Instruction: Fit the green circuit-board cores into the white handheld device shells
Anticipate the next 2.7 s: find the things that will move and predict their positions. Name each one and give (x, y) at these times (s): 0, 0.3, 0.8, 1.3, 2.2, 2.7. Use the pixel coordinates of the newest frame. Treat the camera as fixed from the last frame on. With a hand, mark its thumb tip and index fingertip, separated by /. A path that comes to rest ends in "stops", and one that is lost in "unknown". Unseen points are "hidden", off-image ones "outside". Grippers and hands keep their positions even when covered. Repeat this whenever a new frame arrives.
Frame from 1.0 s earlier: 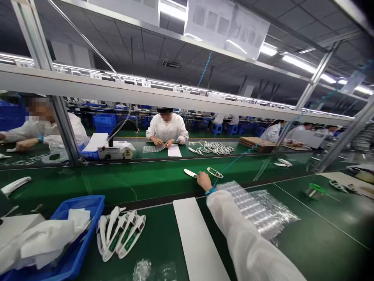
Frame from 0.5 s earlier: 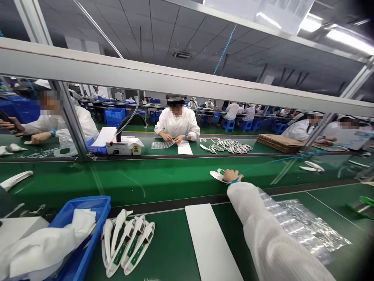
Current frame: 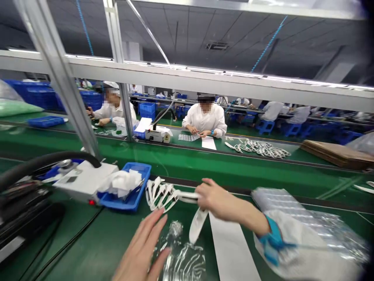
white device body with green circuit board: (188, 197) outside outside outside outside outside
white front shell with buttons: (198, 224) outside outside outside outside outside
right hand: (205, 206)/(204, 210) outside outside outside (172, 237)/(169, 244) (155, 256)/(154, 266)

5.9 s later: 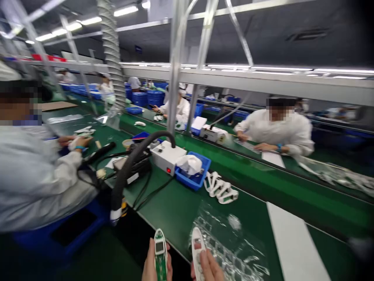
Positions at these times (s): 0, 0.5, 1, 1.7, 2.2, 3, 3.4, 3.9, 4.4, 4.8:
white device body with green circuit board: hidden (60, 280) (73, 269) (87, 269) (110, 280) (172, 265) (218, 263) outside outside (313, 270)
white front shell with buttons: hidden (100, 256) (107, 251) (117, 258) (149, 278) (176, 269) (212, 264) outside outside (302, 271)

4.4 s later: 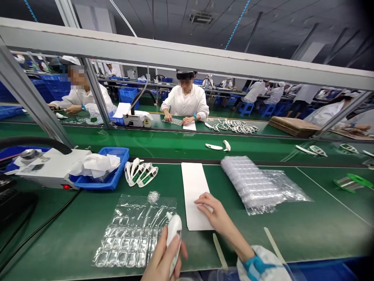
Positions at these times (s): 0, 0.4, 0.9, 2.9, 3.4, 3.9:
white device body with green circuit board: (172, 238) (184, 208) (181, 222) (154, 133) stops
white front shell with buttons: (178, 239) (187, 209) (182, 222) (156, 134) stops
white device body with green circuit board: (227, 146) (227, 146) (227, 146) (227, 146) (189, 138) (154, 155)
white front shell with buttons: (214, 147) (214, 147) (214, 147) (183, 144) (184, 143) (162, 169)
left hand: (181, 230)/(186, 236) (191, 205)/(191, 205) (173, 205)/(187, 222) unknown
right hand: (197, 208)/(192, 209) (198, 201)/(198, 203) (189, 210)/(192, 219) (172, 145)/(173, 143) (186, 146)/(188, 143) (172, 164)/(167, 167)

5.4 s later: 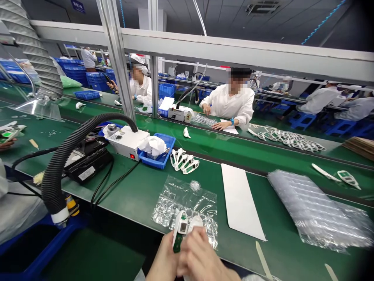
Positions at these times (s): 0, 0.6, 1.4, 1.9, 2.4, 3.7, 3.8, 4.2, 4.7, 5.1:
white device body with green circuit board: (180, 230) (171, 229) (174, 231) (175, 233) (177, 236) (160, 229) (153, 225) (134, 219) (136, 222) (133, 222)
white front shell with buttons: (195, 226) (185, 255) (188, 251) (189, 248) (190, 269) (175, 240) (169, 235) (152, 223) (155, 228) (152, 217)
small clear plastic screen lens: hidden hidden hidden hidden hidden hidden hidden (174, 196) (160, 211) (169, 209)
left hand: (195, 250)/(191, 242) (188, 235)/(184, 233) (190, 243)/(187, 237) (186, 243)/(187, 228) (187, 252)/(189, 231) (177, 234)/(172, 235) (170, 229)/(165, 235) (154, 220)/(149, 228) (155, 225)/(150, 231) (155, 217)/(151, 217)
right hand: (190, 244)/(188, 257) (183, 225)/(181, 231) (182, 232)/(176, 236) (183, 235)/(179, 242) (188, 238)/(183, 249) (189, 186)/(188, 190) (183, 190)/(180, 194) (175, 194)/(174, 198) (164, 206)/(165, 215) (176, 203)/(175, 206)

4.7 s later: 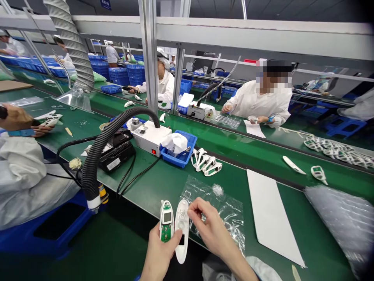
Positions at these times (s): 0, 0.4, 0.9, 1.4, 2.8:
white device body with green circuit board: (167, 222) (163, 221) (179, 233) (190, 227) (173, 227)
white front shell with buttons: (182, 230) (177, 218) (204, 229) (207, 239) (189, 232)
small clear plastic screen lens: (188, 214) (196, 213) (211, 198) (212, 197) (191, 215)
left hand: (182, 227)/(176, 232) (182, 218)/(176, 217) (197, 235)/(191, 233) (204, 236)/(199, 238) (186, 231)/(184, 230)
right hand: (192, 209)/(194, 219) (205, 208)/(202, 211) (212, 199)/(209, 203) (213, 198)/(210, 204) (190, 216)/(198, 219)

